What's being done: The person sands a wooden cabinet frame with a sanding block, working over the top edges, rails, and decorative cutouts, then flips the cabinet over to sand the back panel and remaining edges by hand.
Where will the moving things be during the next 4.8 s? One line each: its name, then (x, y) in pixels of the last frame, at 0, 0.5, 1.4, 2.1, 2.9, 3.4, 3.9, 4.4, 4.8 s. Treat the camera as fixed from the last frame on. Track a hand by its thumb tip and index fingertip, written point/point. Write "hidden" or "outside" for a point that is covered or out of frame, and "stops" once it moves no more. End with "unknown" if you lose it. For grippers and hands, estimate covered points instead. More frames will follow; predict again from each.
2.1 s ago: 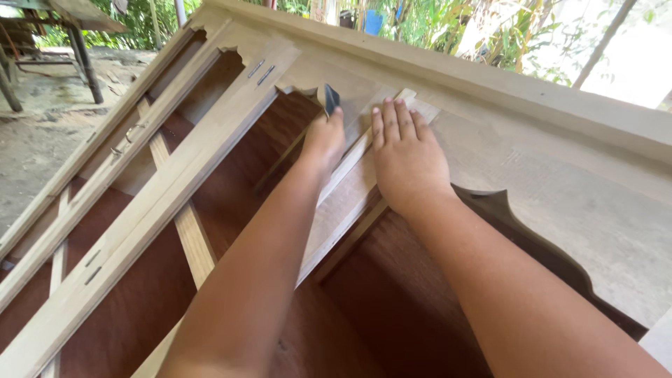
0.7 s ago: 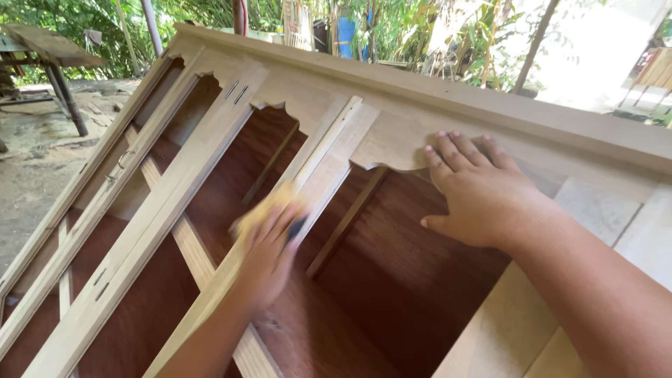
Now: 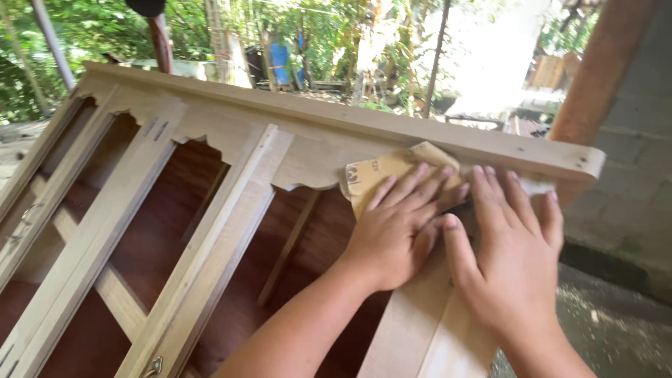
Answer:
folded tan and black sandpaper: (397, 181) (411, 183) outside (441, 210) outside outside (419, 305) (417, 314) (410, 328)
left hand: (417, 217)/(430, 192) (428, 219)/(444, 181) outside (514, 230)/(530, 174) outside outside (430, 324)/(406, 263) (426, 334)/(404, 271) (415, 363)/(410, 300)
right hand: (452, 224)/(480, 170) (457, 219)/(482, 170) (624, 266)/(541, 207) (626, 252)/(540, 211) (409, 330)/(496, 288) (469, 355)/(496, 307) (475, 325)/(496, 278) (459, 343)/(490, 282) (489, 358)/(490, 278)

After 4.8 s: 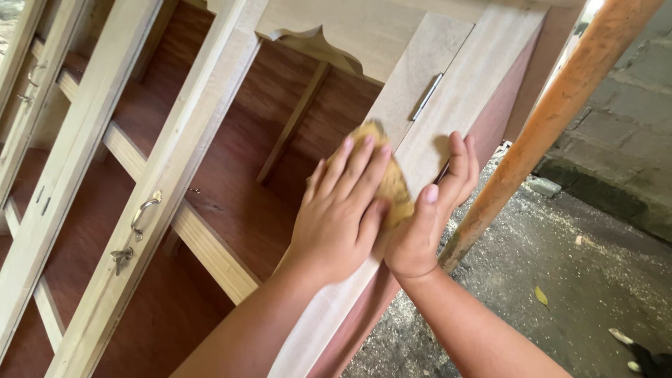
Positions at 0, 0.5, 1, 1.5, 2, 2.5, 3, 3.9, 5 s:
folded tan and black sandpaper: (376, 176) (371, 180) (317, 257) (360, 189) (384, 128) (320, 245) (260, 332) (350, 206) (354, 153)
left hand: (376, 205)/(380, 151) (373, 202)/(374, 152) (342, 265)/(341, 214) (354, 192)/(339, 146) (369, 120)/(367, 140) (318, 224)/(307, 199) (302, 331)/(292, 285) (349, 216)/(332, 173) (373, 178)/(368, 127)
right hand: (435, 190)/(460, 134) (456, 205)/(464, 133) (453, 207)/(464, 132) (448, 198)/(464, 128) (443, 195)/(465, 130) (445, 195)/(465, 132) (446, 188)/(473, 133) (429, 214)/(425, 139) (383, 222)/(400, 151)

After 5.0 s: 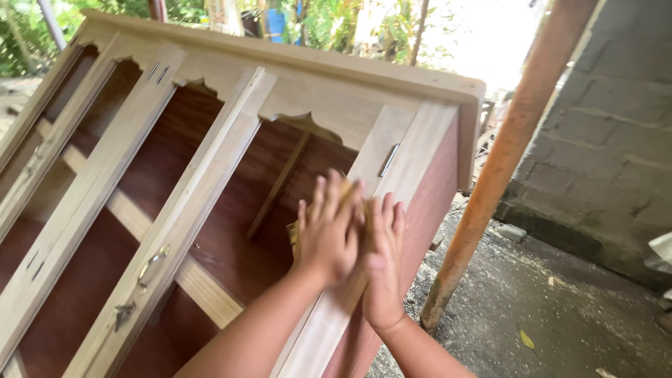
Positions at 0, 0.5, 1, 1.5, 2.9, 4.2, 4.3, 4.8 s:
folded tan and black sandpaper: (338, 205) (325, 199) (456, 116) (455, 83) (451, 95) (466, 114) (463, 90) (449, 75)
left hand: (354, 225)/(348, 183) (330, 204)/(328, 210) (432, 92)/(403, 41) (424, 114)/(435, 67) (427, 152)/(417, 124) stops
right hand: (365, 255)/(374, 201) (353, 221)/(377, 190) (495, 76)/(493, 79) (474, 71)/(466, 66) (466, 101)/(478, 62) (468, 107)/(484, 72) (468, 104)/(477, 68) (468, 109)/(474, 77)

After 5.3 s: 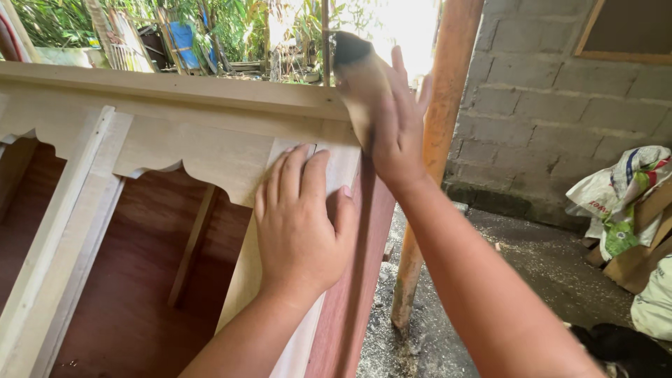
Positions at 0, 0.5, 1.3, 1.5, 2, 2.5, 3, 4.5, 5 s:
folded tan and black sandpaper: (359, 86) (390, 113) (364, 63) (370, 69) (364, 68) (378, 81) (353, 80) (370, 154) (392, 155)
left hand: (342, 192)/(323, 154) (343, 188)/(321, 153) (345, 188)/(324, 154) (347, 189)/(325, 153) (346, 191)/(324, 153) (348, 191)/(329, 153) (345, 194)/(327, 156) (327, 69)/(322, 85) (321, 56)/(320, 86)
right hand: (386, 105)/(381, 69) (404, 93)/(385, 69) (378, 80)/(393, 56) (383, 85)/(421, 49) (384, 89)/(398, 64) (390, 107)/(415, 67) (378, 99)/(378, 66) (387, 153)/(379, 127) (377, 171)/(382, 139)

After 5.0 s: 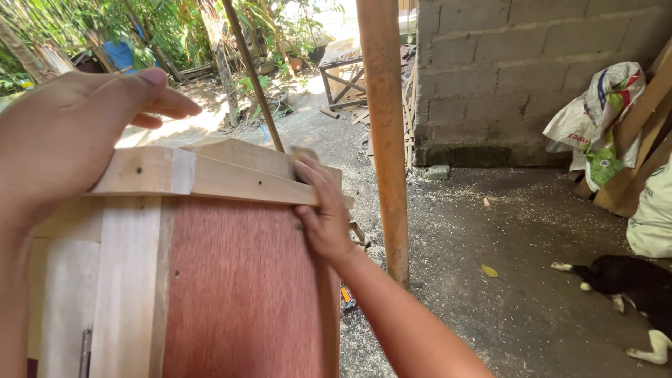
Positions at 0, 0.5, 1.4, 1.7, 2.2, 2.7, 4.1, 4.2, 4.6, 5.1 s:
folded tan and black sandpaper: (304, 173) (320, 175) (316, 173) (341, 184) (341, 187) (278, 173) (233, 154) (218, 136) (221, 134) (331, 194)
left hand: (143, 77)/(177, 112) (122, 64)/(169, 119) (115, 68)/(167, 111) (123, 63)/(164, 104) (137, 62)/(171, 99) (153, 69)/(178, 107) (171, 70)/(181, 99) (170, 73)/(182, 106) (168, 66)/(184, 106) (130, 51)/(170, 96)
right hand: (286, 201)/(290, 154) (332, 161)/(322, 145) (321, 179)/(322, 177) (338, 179)/(324, 179) (338, 171)/(329, 170) (308, 168)/(278, 163) (234, 197)/(256, 152) (219, 199)/(247, 155) (224, 200)/(224, 139) (333, 166)/(327, 147)

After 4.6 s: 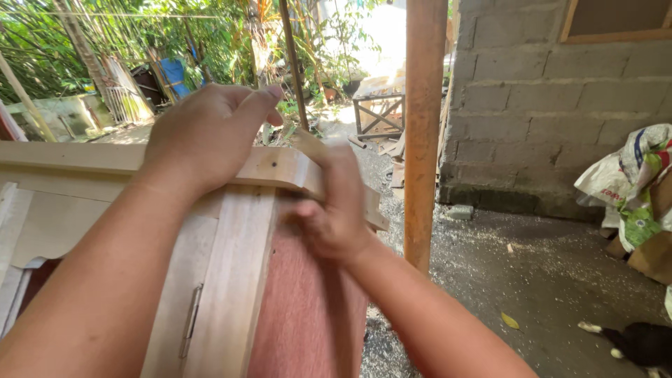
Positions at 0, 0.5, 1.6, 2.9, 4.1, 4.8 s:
folded tan and black sandpaper: (307, 147) (369, 215) (269, 161) (312, 166) (287, 158) (295, 167)
left hand: (273, 89)/(270, 121) (249, 75)/(262, 112) (226, 72)/(249, 119) (217, 84)/(233, 111) (206, 76)/(230, 110) (203, 72)/(235, 118)
right hand: (306, 201)/(303, 151) (375, 189)/(369, 171) (289, 138)/(278, 135) (296, 123)/(257, 140) (303, 138)/(255, 140) (352, 153)/(289, 162)

